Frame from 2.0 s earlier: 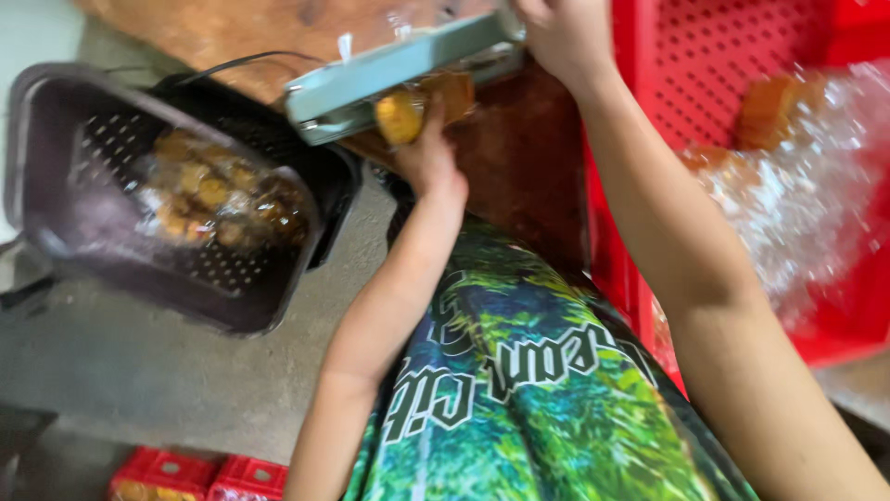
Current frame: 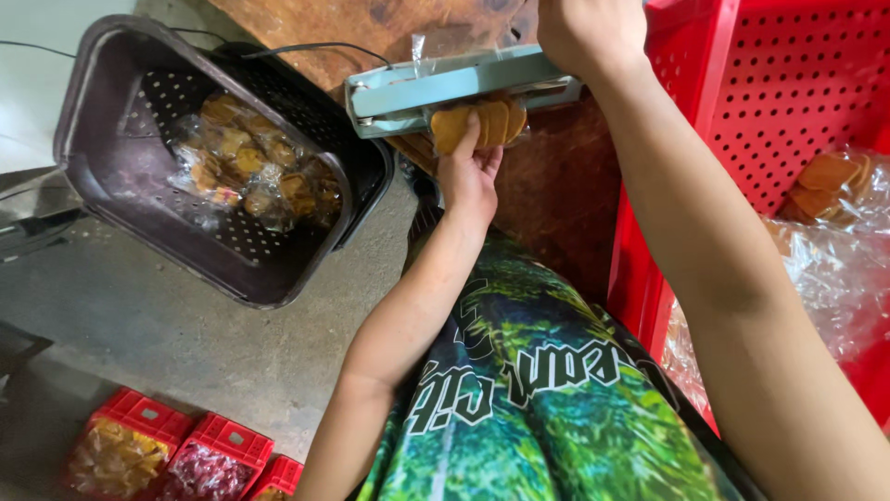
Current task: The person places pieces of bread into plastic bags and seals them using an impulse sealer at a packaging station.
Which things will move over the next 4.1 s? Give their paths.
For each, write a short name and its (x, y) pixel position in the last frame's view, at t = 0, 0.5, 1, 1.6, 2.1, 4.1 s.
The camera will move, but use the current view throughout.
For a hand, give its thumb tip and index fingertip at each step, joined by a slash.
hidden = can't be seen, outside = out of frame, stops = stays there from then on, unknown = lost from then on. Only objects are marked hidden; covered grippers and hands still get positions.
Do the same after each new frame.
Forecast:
light blue impulse sealer arm: hidden (464, 86) (464, 80) (464, 80) (464, 80) (514, 95)
clear bag of bread slices: (830, 186) (830, 186) (830, 186) (840, 217) (756, 247) (528, 129)
left hand: (469, 124)/(461, 118) (477, 123)/(464, 119) (491, 122)/(476, 115) (347, 177)/(356, 174) (698, 277)/(712, 199) (540, 120)/(525, 117)

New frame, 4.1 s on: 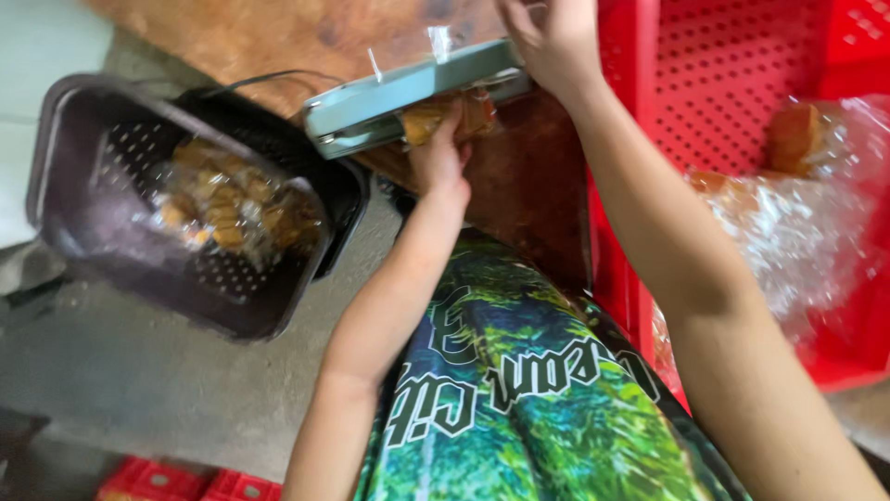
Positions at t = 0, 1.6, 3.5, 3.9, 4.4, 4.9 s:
light blue impulse sealer arm: (417, 85) (443, 102) hidden (459, 115) stops
clear bag of bread slices: (802, 136) (616, 169) (485, 117) (451, 205) hidden hidden
clear bag of bread slices: hidden (850, 151) (850, 151) (850, 151) (836, 133) (609, 179)
left hand: (457, 106)/(446, 107) (640, 174)/(633, 141) (488, 116)/(478, 111) (440, 223)/(430, 197) (416, 215)/(418, 185) (612, 173)/(609, 147)
right hand: (549, 12)/(545, 13) (695, 184)/(698, 139) unknown

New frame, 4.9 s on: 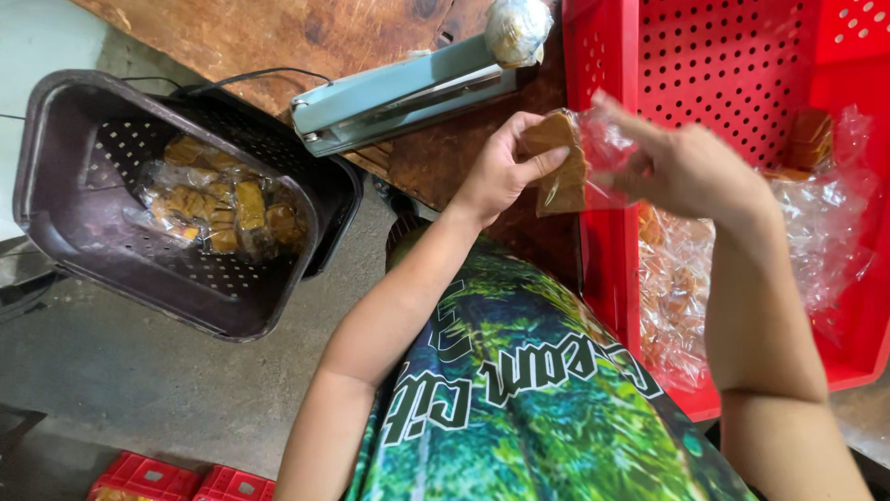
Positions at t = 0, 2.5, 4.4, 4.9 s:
clear bag of bread slices: (560, 161) (266, 215) hidden hidden
clear bag of bread slices: (812, 139) (832, 150) (443, 112) (446, 113)
left hand: (557, 151)/(554, 128) (268, 228)/(277, 228) (439, 111)/(434, 110) (444, 112)/(441, 114)
right hand: (630, 155)/(637, 145) (841, 159)/(852, 166) unknown

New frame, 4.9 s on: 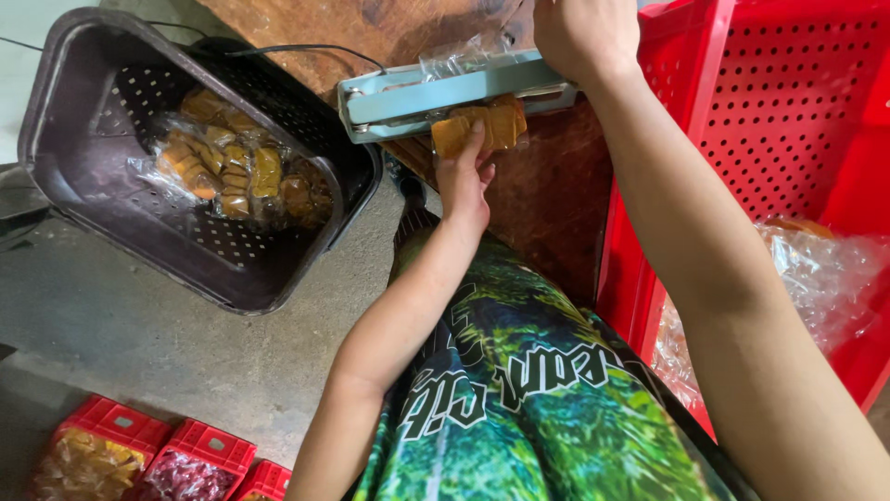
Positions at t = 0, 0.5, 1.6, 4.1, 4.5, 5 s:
light blue impulse sealer arm: hidden (464, 102) (489, 127) stops
clear bag of bread slices: hidden hidden (738, 261) (511, 174) (395, 187) (257, 203)
left hand: (477, 126)/(471, 124) (499, 124)/(483, 116) (622, 299)/(638, 224) (501, 185)/(483, 148) (255, 225)/(270, 221) (547, 250)/(551, 217)

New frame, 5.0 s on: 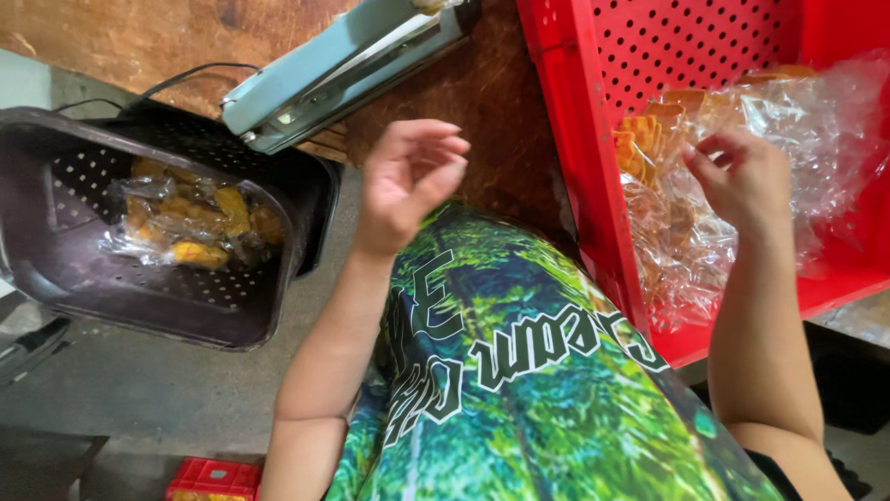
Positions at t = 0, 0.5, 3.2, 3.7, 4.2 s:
light blue impulse sealer arm: (320, 61) (320, 61) hidden (359, 5) (359, 5)
clear bag of bread slices: (638, 146) (660, 130) (400, 41) (326, 150) hidden
left hand: (445, 167)/(437, 131) (567, 159)/(564, 99) (404, 47)/(406, 59) (310, 169)/(323, 178) (352, 143)/(356, 101)
right hand: (678, 156)/(694, 162) (693, 151)/(700, 142) unknown

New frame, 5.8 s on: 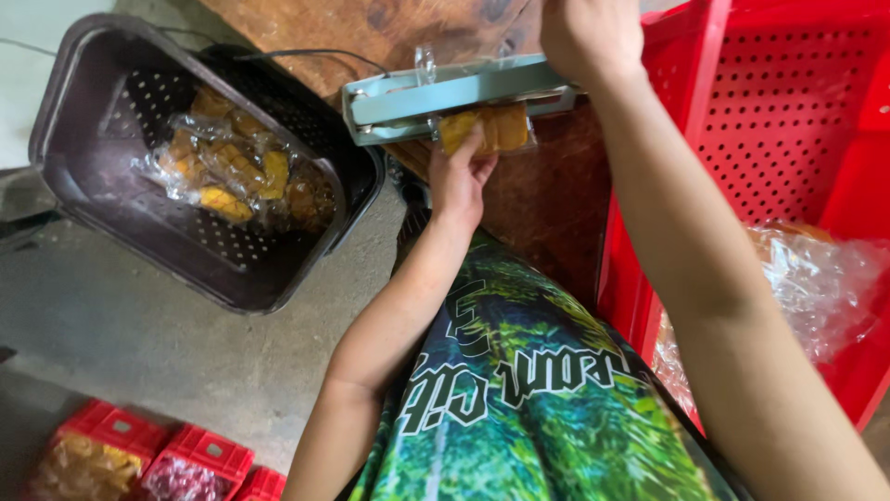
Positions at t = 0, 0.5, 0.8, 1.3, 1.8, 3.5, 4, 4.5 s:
light blue impulse sealer arm: hidden (459, 94) (466, 91) (476, 126) (476, 126) hidden hidden hidden
clear bag of bread slices: (484, 128) (488, 137) (489, 128) (468, 240) hidden hidden hidden hidden
clear bag of bread slices: hidden hidden hidden (710, 270) (703, 269) (498, 143) (496, 140) (510, 139)
left hand: (472, 131)/(461, 123) (480, 130)/(481, 131) (487, 129)/(480, 129) (450, 251)/(453, 229) (354, 234)/(387, 208) (486, 149)/(489, 140) (485, 143)/(488, 140) (521, 149)/(511, 143)

